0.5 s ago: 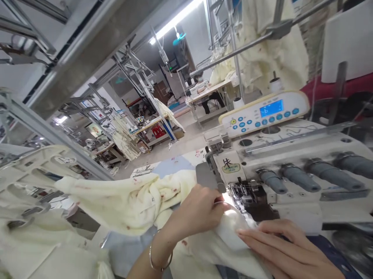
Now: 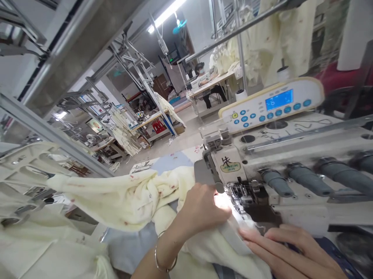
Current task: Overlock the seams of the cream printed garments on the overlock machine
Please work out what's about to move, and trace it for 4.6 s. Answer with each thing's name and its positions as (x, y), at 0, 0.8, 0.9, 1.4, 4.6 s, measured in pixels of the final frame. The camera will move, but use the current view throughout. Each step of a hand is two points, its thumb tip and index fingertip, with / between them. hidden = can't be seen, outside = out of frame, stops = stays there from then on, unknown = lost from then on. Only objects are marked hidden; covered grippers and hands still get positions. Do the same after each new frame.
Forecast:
cream printed garment: (172, 200) (169, 202) (169, 200) (159, 203) (169, 209)
white ribbed cuff: (237, 231) (237, 227) (237, 225) (233, 218) (248, 235)
left hand: (222, 205)/(211, 201) (223, 195)/(210, 201) (221, 194)/(209, 200) (215, 245)/(220, 255) (224, 255)/(236, 232)

